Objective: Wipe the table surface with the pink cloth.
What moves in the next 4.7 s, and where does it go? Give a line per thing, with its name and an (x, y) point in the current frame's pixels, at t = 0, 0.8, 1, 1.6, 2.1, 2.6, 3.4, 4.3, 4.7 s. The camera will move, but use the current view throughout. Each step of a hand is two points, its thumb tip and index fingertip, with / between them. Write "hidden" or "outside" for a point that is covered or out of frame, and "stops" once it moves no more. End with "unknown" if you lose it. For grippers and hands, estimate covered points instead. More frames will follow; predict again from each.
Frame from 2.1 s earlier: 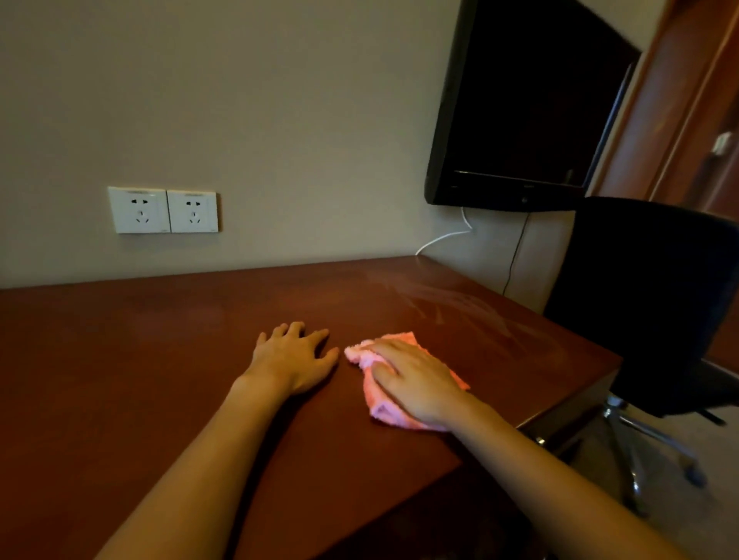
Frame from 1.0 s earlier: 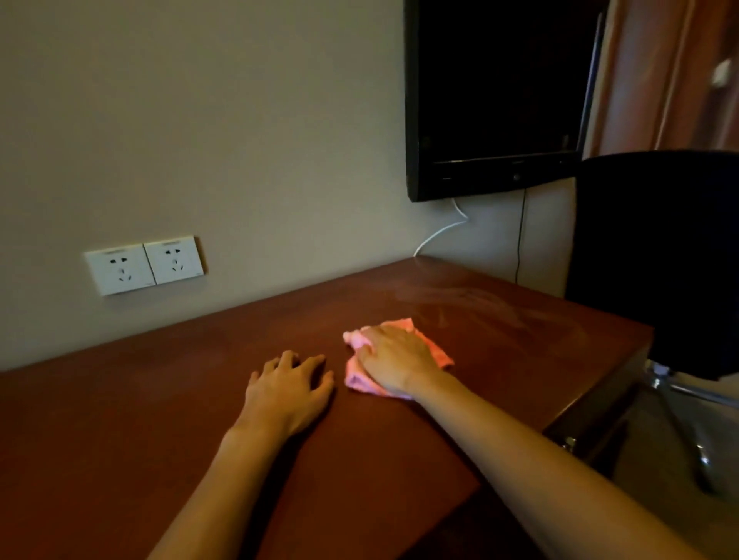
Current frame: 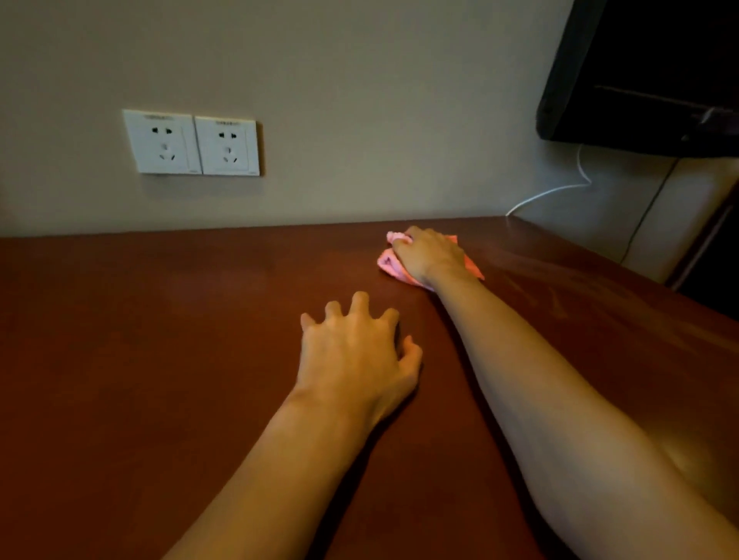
pink cloth: (425, 260) (534, 417) (489, 331) (430, 233) (543, 385) (492, 290) (502, 298) (472, 251) (472, 248)
left hand: (413, 336)/(391, 317) (416, 312)/(382, 299) (425, 299)/(408, 272) (423, 289)/(412, 266) (424, 298)/(403, 278) (424, 295)/(405, 273) (419, 293)/(406, 272) (422, 290)/(408, 265) (422, 288)/(408, 265)
right hand: (399, 235)/(402, 241) (506, 375)/(444, 349) (459, 295)/(432, 284) (405, 225)/(403, 228) (502, 345)/(460, 326) (466, 262)/(446, 260) (481, 272)/(457, 264) (449, 227)/(440, 235) (450, 223)/(438, 231)

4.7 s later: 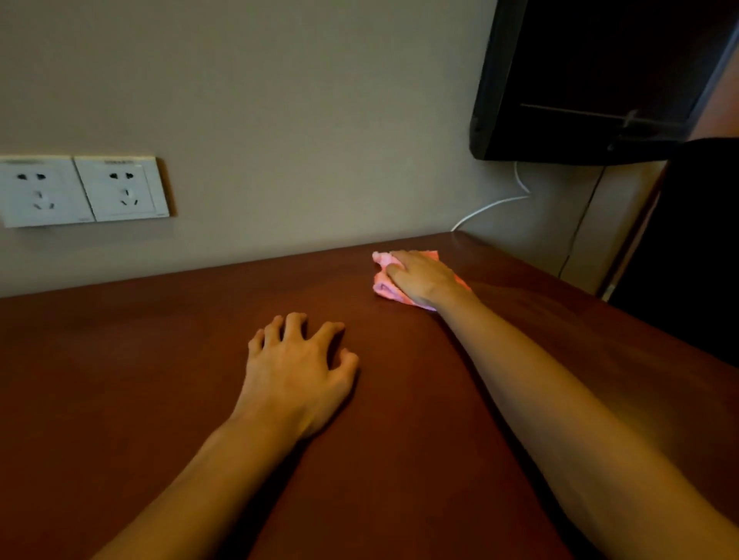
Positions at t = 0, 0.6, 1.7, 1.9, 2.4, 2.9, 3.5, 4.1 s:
pink cloth: (415, 279) (543, 551) (504, 400) (573, 537) (485, 328) (482, 331) (595, 431) (507, 303)
left hand: (354, 344)/(341, 313) (411, 393)/(392, 356) (413, 394)/(395, 351) (411, 396)/(394, 351) (411, 385)/(395, 348) (411, 390)/(394, 351) (459, 395)/(436, 354) (465, 378)/(451, 338)
right hand: (388, 256)/(379, 262) (488, 512)/(436, 474) (474, 375)/(438, 352) (534, 512)/(475, 439) (449, 312)/(444, 303) (456, 305)/(436, 299) (552, 403)/(533, 396) (482, 285)/(471, 277)

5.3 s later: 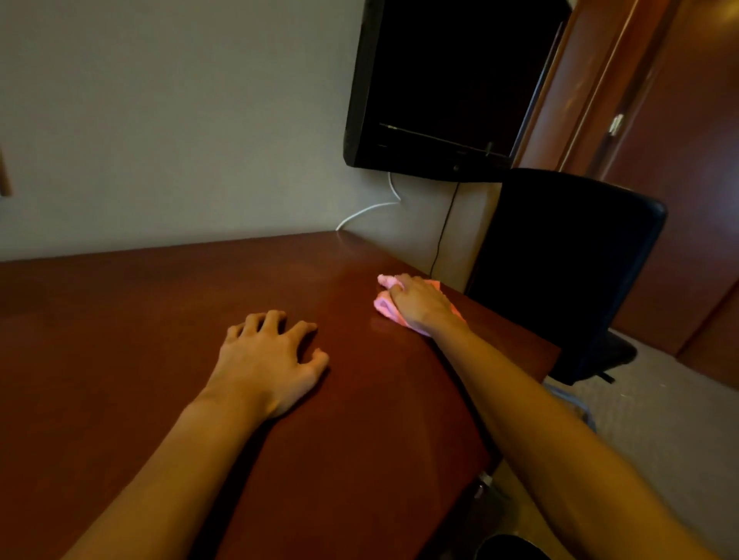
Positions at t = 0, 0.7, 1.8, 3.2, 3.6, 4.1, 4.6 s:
pink cloth: (412, 305) (489, 354) (445, 337) (342, 250) (305, 275) (339, 270) (280, 261)
left hand: (328, 348)/(316, 319) (423, 402)/(396, 366) (342, 335)/(325, 316) (311, 302)/(298, 280) (311, 305)/(307, 291) (321, 309)/(309, 285) (314, 304)/(304, 290)
right hand: (388, 287)/(384, 279) (460, 333)/(446, 326) (402, 332)/(399, 322) (312, 243)/(322, 248) (284, 265)/(264, 259) (306, 264)/(308, 255) (257, 255)/(247, 249)

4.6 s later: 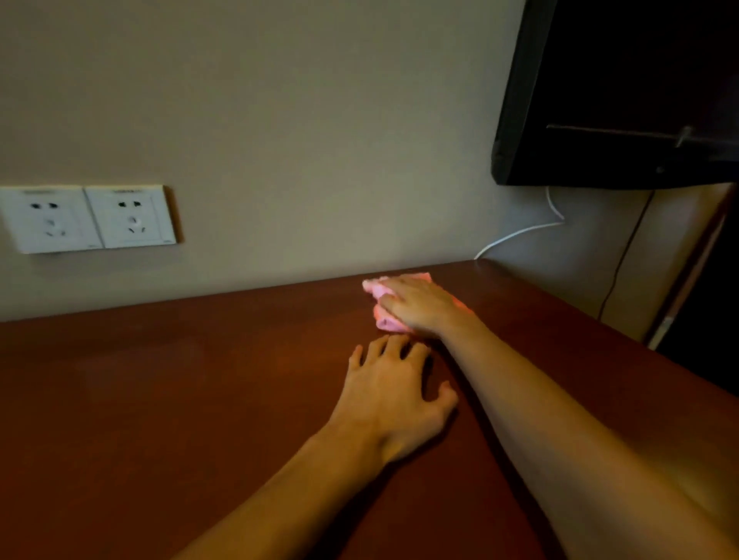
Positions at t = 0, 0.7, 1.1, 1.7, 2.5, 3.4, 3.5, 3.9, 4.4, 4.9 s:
pink cloth: (408, 304) outside outside (296, 311) outside (20, 378) outside outside (111, 416) (7, 396)
left hand: (450, 380)/(436, 351) outside/(239, 507) (219, 480)/(208, 419) (221, 448)/(218, 385) outside outside outside outside outside outside
right hand: (381, 297)/(372, 287) outside outside/(256, 504) (251, 306)/(267, 311) outside outside outside outside (16, 409)/(31, 386) outside

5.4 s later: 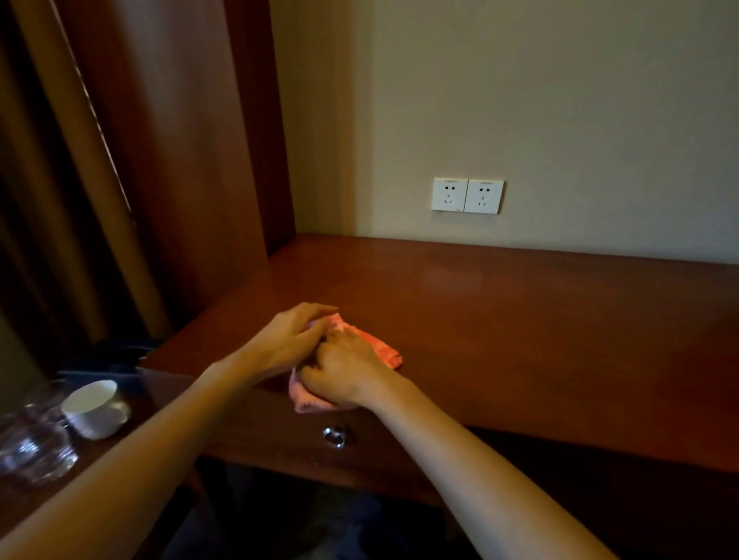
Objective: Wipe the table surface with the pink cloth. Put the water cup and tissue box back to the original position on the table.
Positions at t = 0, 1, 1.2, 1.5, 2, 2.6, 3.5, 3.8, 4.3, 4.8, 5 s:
pink cloth: (341, 364) (420, 363) (328, 391) (389, 384) (400, 359) (417, 356) outside outside (12, 551) (6, 548) (6, 548)
left hand: (329, 322)/(335, 314) (358, 349)/(356, 326) (324, 333)/(328, 318) (305, 368)/(314, 346) (396, 341)/(399, 323) (401, 363)/(394, 347) outside outside (6, 519)/(7, 508) (77, 442)/(18, 425) (66, 448)/(26, 424)
right hand: (306, 364)/(307, 353) (374, 358)/(380, 348) (282, 380)/(297, 381) (369, 366)/(336, 361) (418, 353)/(392, 339) (420, 359)/(391, 331) outside outside (30, 510)/(29, 508) (70, 427)/(60, 376) (72, 438)/(59, 391)

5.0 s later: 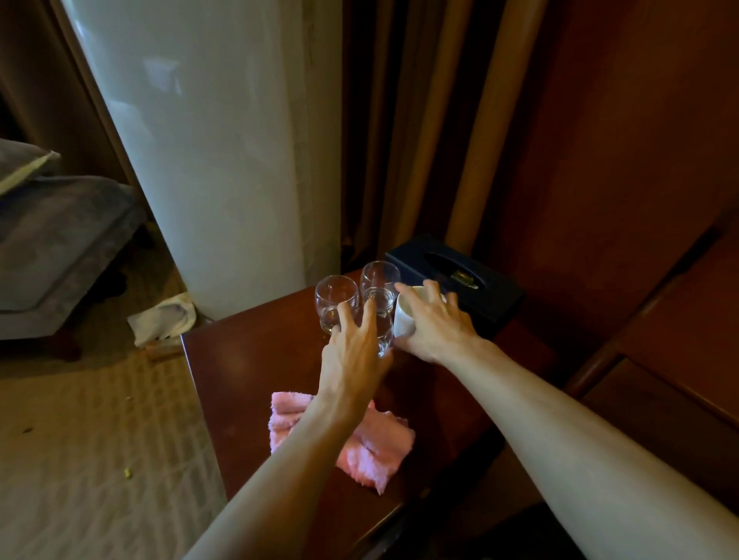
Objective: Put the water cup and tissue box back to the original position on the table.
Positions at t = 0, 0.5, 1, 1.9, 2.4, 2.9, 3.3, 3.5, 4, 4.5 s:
white mug: (413, 316) (482, 297) outside hidden hidden outside outside outside outside hidden
clear drinking glass: (375, 333) (421, 251) hidden hidden outside outside outside outside outside hidden
left hand: (390, 346)/(370, 300) (459, 287)/(438, 204) unknown
right hand: (398, 338)/(400, 281) (450, 315)/(454, 235) unknown

